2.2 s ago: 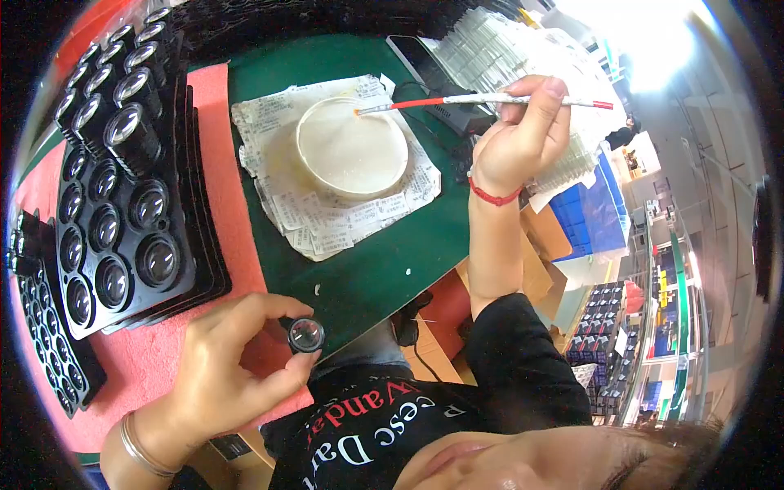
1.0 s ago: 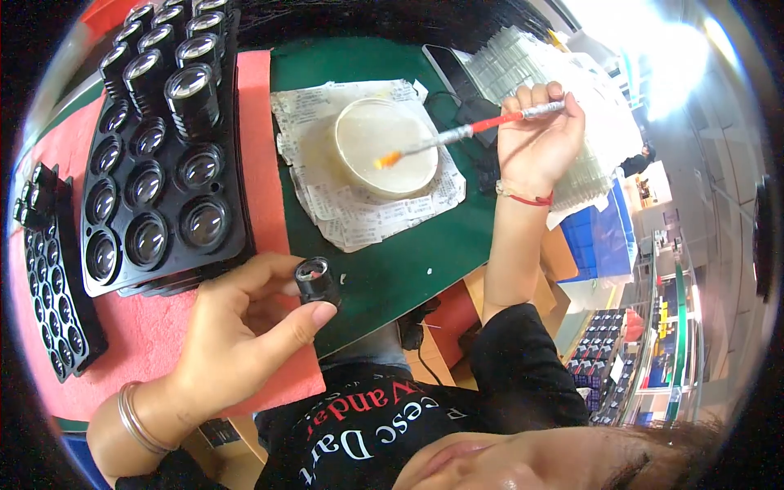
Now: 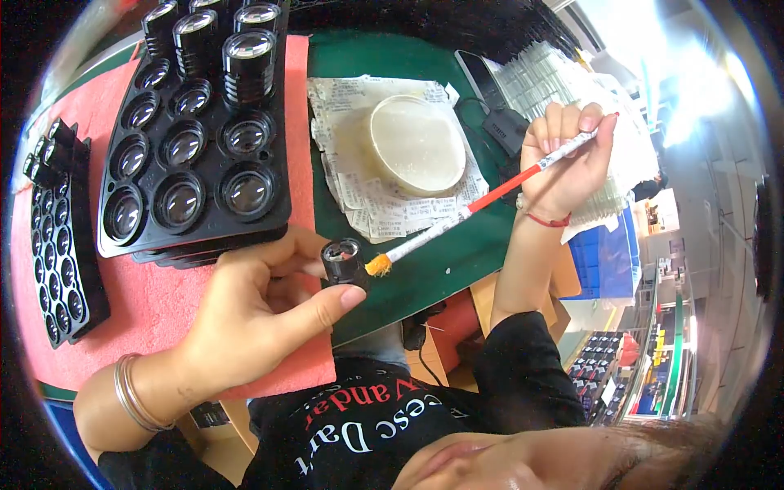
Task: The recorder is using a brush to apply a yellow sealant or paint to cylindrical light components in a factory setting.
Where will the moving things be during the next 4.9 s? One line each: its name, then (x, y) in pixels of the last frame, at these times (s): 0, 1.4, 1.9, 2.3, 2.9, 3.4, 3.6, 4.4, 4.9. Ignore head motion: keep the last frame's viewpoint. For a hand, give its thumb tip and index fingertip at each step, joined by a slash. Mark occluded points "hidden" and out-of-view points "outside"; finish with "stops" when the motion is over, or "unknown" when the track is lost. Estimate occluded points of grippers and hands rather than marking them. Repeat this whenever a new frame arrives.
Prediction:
red and white paintbrush: (502, 191) (506, 181) (499, 186) (496, 188) (499, 178) (502, 156) (496, 143) (496, 134) (503, 122)
black cylindrical lens component: (345, 263) (348, 263) (348, 262) (346, 262) (347, 260) (356, 278) (338, 376) (35, 179) (36, 180)
left hand: (353, 297)/(330, 271) (350, 291)/(342, 263) (346, 284)/(349, 261) (348, 282)/(342, 265) (349, 282)/(350, 258) (355, 303)/(356, 273) (302, 399)/(322, 368) (40, 184)/(39, 189) (43, 186)/(36, 188)
right hand: (620, 121)/(590, 133) (615, 118)/(589, 125) (623, 131)/(594, 134) (625, 140)/(591, 141) (618, 128)/(589, 138) (625, 128)/(594, 131) (612, 115)/(587, 124) (602, 119)/(576, 122) (597, 119)/(577, 119)

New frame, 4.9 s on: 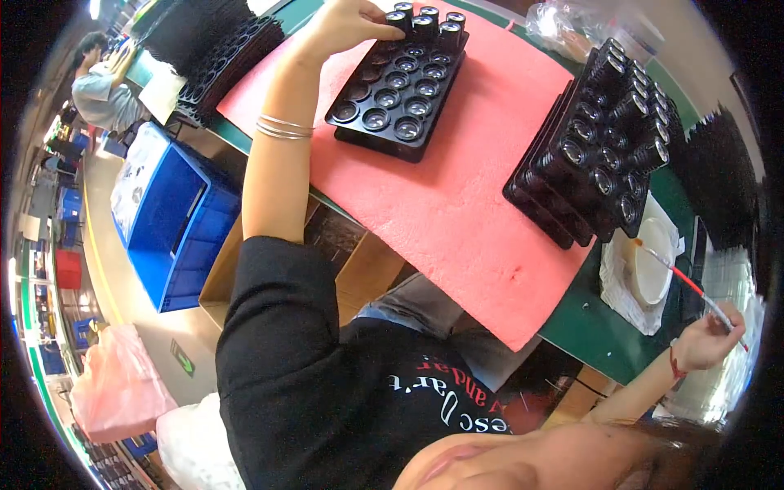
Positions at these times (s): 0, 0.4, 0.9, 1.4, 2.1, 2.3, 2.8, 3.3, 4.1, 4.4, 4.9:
red and white paintbrush: (696, 288) (704, 286) (706, 289) (702, 281) (703, 286) (710, 299) (710, 299) (709, 290) (706, 293) (705, 294) (677, 311)
black cylindrical lens component: (619, 99) (619, 99) (619, 99) (612, 192) (566, 330) (548, 361) (578, 326) (584, 325) (587, 317) (589, 313) (602, 283)
left hand: (397, 33)/(381, 27) outside (629, 95)/(604, 41) (613, 113)/(589, 77) (586, 345)/(607, 346) (527, 356)/(554, 342) (558, 334)/(583, 316) (566, 334)/(586, 315) (572, 327)/(593, 307) (575, 326)/(596, 303) (596, 305)/(590, 285)
right hand: (739, 327)/(731, 318) (734, 324)/(733, 312) (740, 319)/(727, 302) (736, 308)/(727, 296) (740, 322)/(730, 307) (742, 329)/(726, 307) (740, 341)/(727, 320) (738, 324)/(722, 308) (740, 328)/(724, 312) (743, 326)/(729, 313) (745, 316)/(732, 311)

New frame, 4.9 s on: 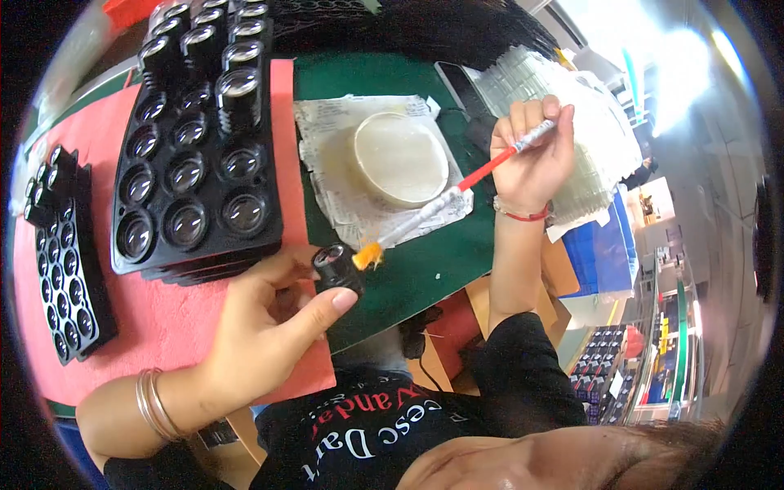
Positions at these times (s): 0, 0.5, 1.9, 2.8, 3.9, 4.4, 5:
red and white paintbrush: (475, 176) (476, 182) (470, 177) (482, 193) (482, 164) (485, 146) (486, 144)
black cylindrical lens component: (337, 269) (336, 268) (336, 267) (339, 269) (350, 280) hidden (56, 206)
right hand: (576, 108)/(552, 119) (589, 120)/(562, 131) (568, 106)/(541, 124) (582, 127)/(564, 134) (585, 130)/(566, 137) (587, 138)/(564, 140) (588, 140)/(567, 141)

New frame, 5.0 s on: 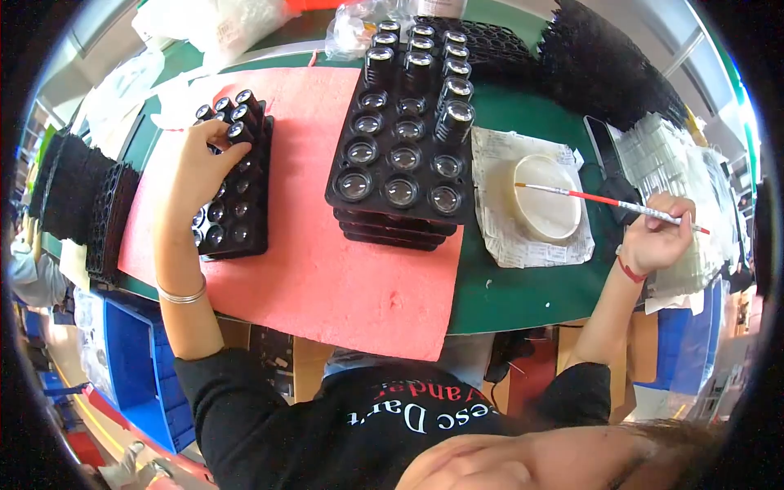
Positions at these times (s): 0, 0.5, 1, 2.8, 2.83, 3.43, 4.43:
red and white paintbrush: (612, 202) (638, 137) (639, 142) (619, 177) (620, 177) (575, 323) (575, 334)
black cylindrical lens component: (380, 66) (380, 66) (364, 48) (473, 283) (473, 283) (474, 277) (481, 284)
left hand: (243, 146)/(231, 134) (325, 110)/(310, 73) (365, 64)/(344, 39) (470, 302)/(475, 279) (471, 302)/(475, 279) (471, 299)/(472, 275) (474, 304)/(482, 280)
right hand: (690, 216)/(674, 214) (694, 206)/(676, 175) (677, 179)/(664, 167) (670, 173)/(658, 179) (673, 176)/(662, 182) (659, 348)/(640, 342) (645, 371)/(629, 360)

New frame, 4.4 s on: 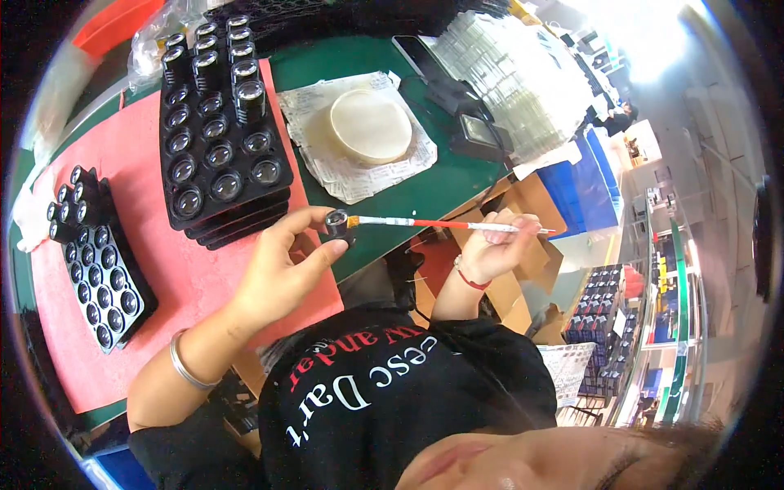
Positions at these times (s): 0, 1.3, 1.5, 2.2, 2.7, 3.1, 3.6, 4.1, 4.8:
red and white paintbrush: (453, 225) (450, 230) (451, 233) (454, 180) (446, 167) (442, 173) (440, 176) (435, 175) (478, 160)
black cylindrical lens component: (339, 227) (334, 222) (334, 223) (350, 239) (65, 254) (71, 240) (66, 241) (71, 232) (82, 213)
black cylindrical lens component: (175, 62) (175, 62) (175, 62) (175, 62) (175, 62) (175, 62) (175, 62) (167, 68) (340, 272)
left hand: (342, 247)/(338, 223) (338, 241)/(331, 230) (339, 243)/(332, 232) (350, 266)/(341, 235) (87, 258)/(69, 239) (81, 246)/(69, 235) (75, 250)/(60, 241) (160, 86)/(144, 67) (328, 288)/(346, 255)
right hand: (541, 227)/(518, 225) (540, 237)/(522, 237) (539, 242)/(522, 239) (521, 198)/(507, 194) (508, 192)/(490, 192) (508, 193)/(488, 193) (509, 192)/(489, 193) (498, 194)/(482, 190) (507, 177)/(495, 171)

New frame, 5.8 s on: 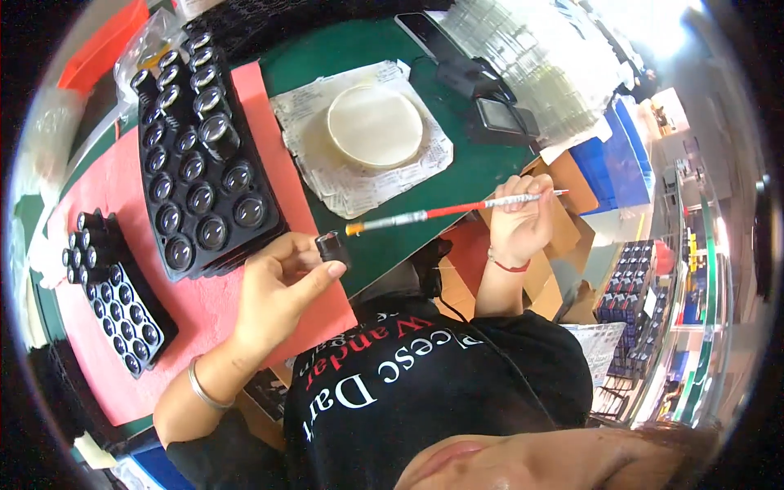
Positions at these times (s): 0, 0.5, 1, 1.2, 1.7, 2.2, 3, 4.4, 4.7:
red and white paintbrush: (456, 209) (448, 217) (452, 213) (457, 212) (454, 227) (459, 210) (463, 136) (457, 143) (454, 142)
black cylindrical lens component: (332, 249) (331, 248) (329, 247) (329, 247) (330, 249) (326, 253) (97, 257) (83, 293) (81, 299)
left hand: (338, 268)/(327, 253) (335, 266)/(323, 254) (330, 264)/(328, 248) (333, 263)/(329, 249) (339, 267)/(326, 252) (334, 269)/(324, 256) (118, 270)/(82, 240) (87, 296)/(81, 297) (86, 297)/(81, 300)
right hand: (554, 189)/(535, 195) (545, 194)/(524, 199) (544, 195)/(524, 199) (551, 197)/(533, 201) (552, 215)/(534, 211) (546, 212)/(529, 206) (504, 182)/(497, 163) stops

